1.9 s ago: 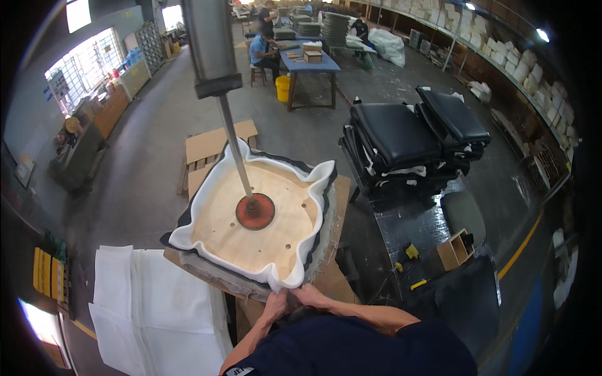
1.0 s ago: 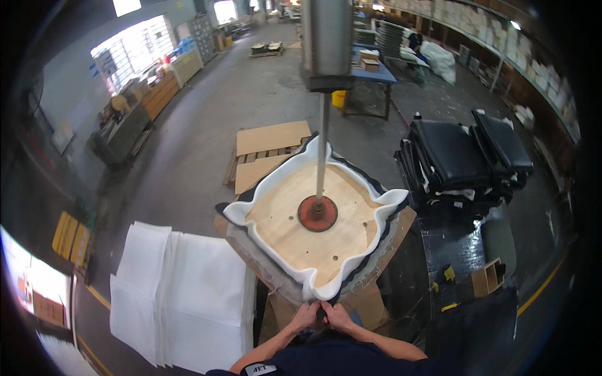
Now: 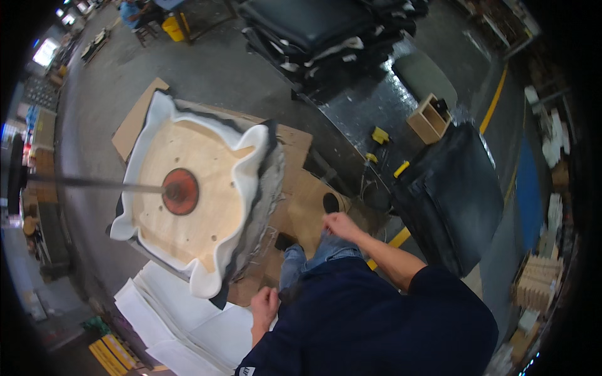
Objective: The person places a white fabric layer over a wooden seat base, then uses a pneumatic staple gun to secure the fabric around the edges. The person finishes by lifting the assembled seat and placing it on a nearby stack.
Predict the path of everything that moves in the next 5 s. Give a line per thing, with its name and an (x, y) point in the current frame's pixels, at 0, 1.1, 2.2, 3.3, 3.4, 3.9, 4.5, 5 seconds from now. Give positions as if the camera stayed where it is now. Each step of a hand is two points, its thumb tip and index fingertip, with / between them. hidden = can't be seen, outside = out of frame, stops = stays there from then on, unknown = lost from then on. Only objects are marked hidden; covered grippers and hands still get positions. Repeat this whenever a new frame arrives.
yellow pneumatic staple gun: (379, 139) (380, 140) (282, 186) (242, 174) (241, 174) (238, 173) (257, 196) (258, 198)
left hand: (272, 288)/(271, 295) (259, 275)/(237, 265) (255, 194)/(241, 198) (245, 186)/(237, 193) (245, 186)/(237, 193) (243, 184)/(238, 192) (254, 246)/(221, 245) (242, 238)/(226, 234)
right hand: (324, 216)/(325, 229) (367, 156)/(382, 151) (305, 193)/(277, 172) (270, 183)/(248, 168) (268, 184)/(248, 170) (262, 182)/(245, 171) (282, 210)/(255, 194) (278, 213)/(260, 186)

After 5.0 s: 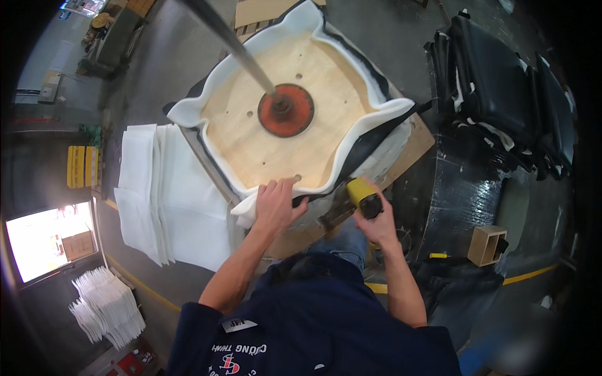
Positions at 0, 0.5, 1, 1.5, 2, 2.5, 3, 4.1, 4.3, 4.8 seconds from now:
yellow pneumatic staple gun: (364, 199) (363, 214) (352, 206) (350, 195) (348, 192) (344, 189) (400, 180) (383, 158) (379, 158) (377, 159)
left hand: (305, 200)/(296, 184) (311, 203)/(305, 198) (322, 187)/(311, 180) (326, 183)/(311, 178) (320, 183)/(310, 179) (321, 181)/(311, 178) (305, 178)/(293, 161) (353, 160)/(342, 160) (354, 158)/(342, 159) (351, 154)/(340, 158)
right hand: (356, 214)/(364, 179) (349, 226)/(360, 196) (339, 220)/(344, 193) (338, 207)/(340, 187) (334, 206)/(337, 185) (330, 202)/(337, 175) (388, 196)/(389, 172) (376, 177)/(370, 162) (372, 175)/(367, 164) (370, 177)/(366, 159)

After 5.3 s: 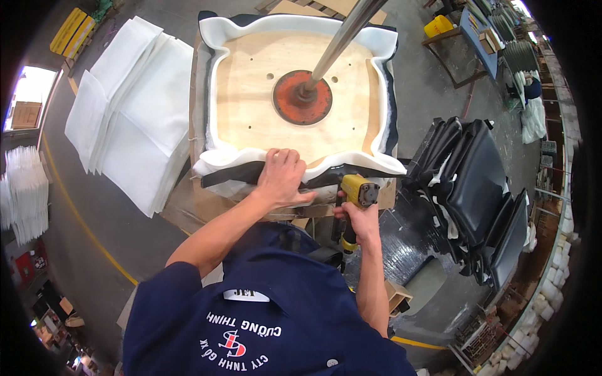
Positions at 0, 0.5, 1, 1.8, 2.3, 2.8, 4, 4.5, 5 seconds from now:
yellow pneumatic staple gun: (358, 194) (347, 190) (349, 185) (351, 196) (343, 187) (354, 197) (344, 182) (348, 199) (346, 187)
left hand: (314, 189)/(304, 167) (325, 173)/(315, 168) (326, 168)/(315, 165) (319, 181)/(311, 163) (322, 174)/(311, 169) (317, 182)/(308, 163) (324, 167)/(312, 165) (315, 174)/(306, 159) (320, 170)/(308, 164)
right hand: (343, 206)/(355, 177) (334, 206)/(343, 174) (336, 199)/(343, 170) (337, 209)/(350, 177) (332, 200)/(340, 170) (340, 208)/(353, 178) (333, 194)/(339, 167) (334, 211)/(349, 180) (332, 200)/(342, 168)

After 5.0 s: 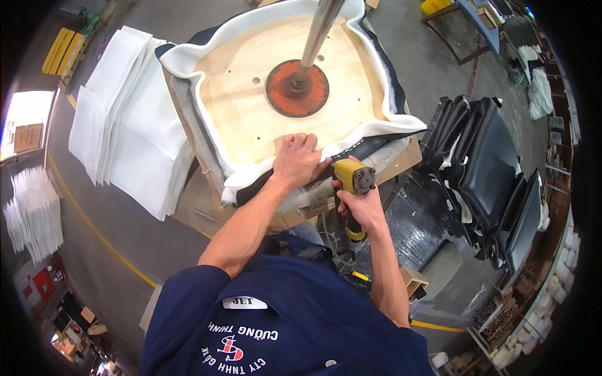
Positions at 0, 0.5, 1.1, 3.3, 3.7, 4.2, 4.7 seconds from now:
yellow pneumatic staple gun: (354, 180) (357, 181) (360, 183) (343, 180) (350, 182) (354, 178) (341, 178)
left hand: (326, 162)/(314, 157) (330, 160)/(321, 153) (328, 165)/(316, 159) (324, 169)/(323, 133) (324, 169)/(324, 133) (326, 170)/(328, 133) (320, 170)/(328, 137)
right hand: (340, 194)/(349, 159) (345, 194)/(353, 161) (345, 198)/(354, 161) (333, 192)/(342, 160) (335, 197)/(346, 162) (338, 191)/(350, 159) (327, 192)/(334, 164)

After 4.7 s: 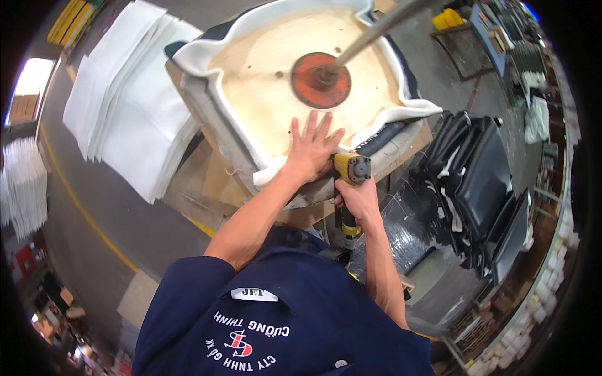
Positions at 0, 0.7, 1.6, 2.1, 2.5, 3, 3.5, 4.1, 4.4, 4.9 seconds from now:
yellow pneumatic staple gun: (352, 172) (353, 255) (348, 242) (335, 229) (338, 213) (349, 197) (350, 180) (356, 165) (343, 191) (335, 200)
left hand: (329, 163)/(341, 132) (287, 165)/(283, 158) (291, 176)/(296, 154) (305, 165)/(305, 158) (318, 176)/(312, 160) (326, 170)/(317, 156) (328, 165)/(322, 151) (332, 155)/(332, 141) (276, 179)/(273, 151) (286, 175)/(279, 159)
right hand: (338, 184)/(345, 159) (341, 259)/(366, 239) (335, 250)/(356, 227) (320, 238)/(339, 209) (322, 219)/(346, 192) (333, 208)/(351, 178) (334, 191)/(349, 166) (342, 178)/(347, 164) (328, 202)/(344, 172) (320, 204)/(342, 181)

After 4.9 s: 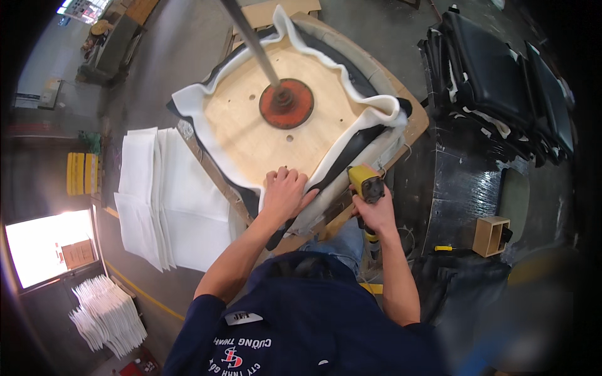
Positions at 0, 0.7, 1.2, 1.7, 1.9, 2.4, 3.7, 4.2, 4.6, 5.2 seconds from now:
yellow pneumatic staple gun: (366, 186) (336, 188) (325, 183) (387, 174) (386, 163) (372, 144) (359, 143) (354, 148) (348, 153) (349, 160)
left hand: (314, 193)/(301, 183) (315, 190)/(307, 184) (313, 189)/(310, 182) (300, 186)/(300, 168) (324, 193)/(339, 173) (345, 183)/(361, 162) (346, 197)/(352, 174) (337, 199)/(349, 171) stops
right hand: (355, 198)/(362, 166) (323, 205)/(329, 174) (313, 198)/(321, 171) (372, 186)/(376, 169) (370, 174)/(369, 170) (362, 159)/(361, 155) (354, 160)/(355, 158) (348, 165)/(348, 163) (340, 169)/(341, 166) (344, 178)/(341, 154)

